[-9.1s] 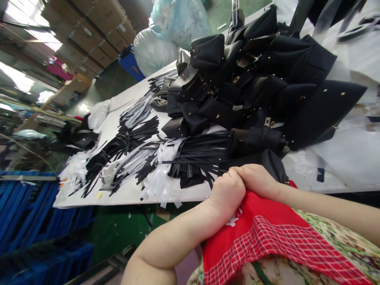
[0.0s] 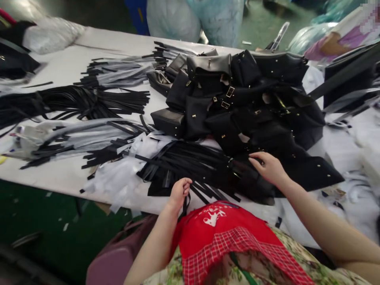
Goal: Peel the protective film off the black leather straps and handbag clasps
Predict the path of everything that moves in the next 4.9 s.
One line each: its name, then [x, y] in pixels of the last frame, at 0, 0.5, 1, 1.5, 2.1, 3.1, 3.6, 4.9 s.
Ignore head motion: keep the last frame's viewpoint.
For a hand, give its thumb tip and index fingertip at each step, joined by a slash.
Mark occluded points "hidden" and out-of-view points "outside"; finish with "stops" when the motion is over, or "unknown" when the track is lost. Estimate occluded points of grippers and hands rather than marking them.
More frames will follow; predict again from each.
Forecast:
black leather handbag with gold clasp: [251, 180] [250, 190] [247, 186] [296, 218] [263, 274] [254, 258] [265, 264] [208, 182]
left hand: [188, 182]/[190, 182] [197, 220]/[197, 210] [200, 226]/[199, 221] [201, 230]/[199, 224] [233, 261]/[235, 253] [233, 269]/[230, 274] outside [178, 229]/[179, 224]
right hand: [250, 161]/[249, 157] [230, 188]/[232, 181] [251, 174]/[251, 178] [350, 199]/[330, 199] outside/[257, 283] outside [257, 273]/[241, 275] [224, 191]/[225, 188]

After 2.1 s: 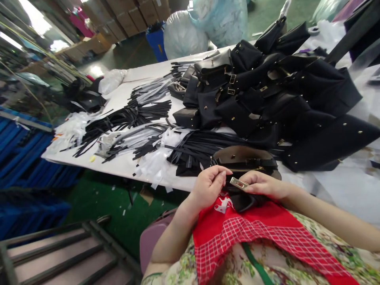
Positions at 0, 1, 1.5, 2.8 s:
black leather handbag with gold clasp: [245, 173] [243, 172] [246, 166] [221, 156]
left hand: [226, 172]/[231, 174] [231, 186]/[229, 189] [236, 186]/[234, 192] [194, 173]/[196, 174]
right hand: [245, 193]/[252, 197] [240, 200]/[250, 204] [246, 182]/[238, 192] [237, 163]/[240, 162]

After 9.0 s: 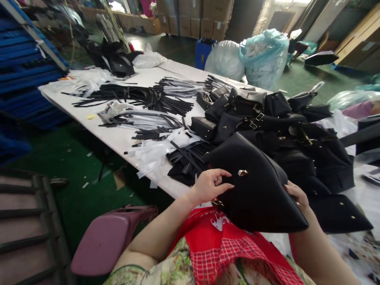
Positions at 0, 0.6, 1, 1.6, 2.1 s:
black leather handbag with gold clasp: [255, 186] [256, 192] [261, 178] outside hidden
left hand: [234, 186]/[230, 177] [242, 179]/[233, 181] [205, 175]/[200, 180] [195, 182]/[190, 181] [191, 177]/[186, 184]
right hand: [277, 187]/[271, 181] [281, 196]/[273, 190] [291, 178]/[283, 177] [305, 133]/[300, 132] [220, 198]/[220, 202]

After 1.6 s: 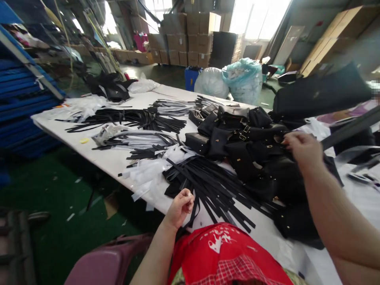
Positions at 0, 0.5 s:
right hand: [283, 142]/[279, 141] [221, 213]/[221, 217]

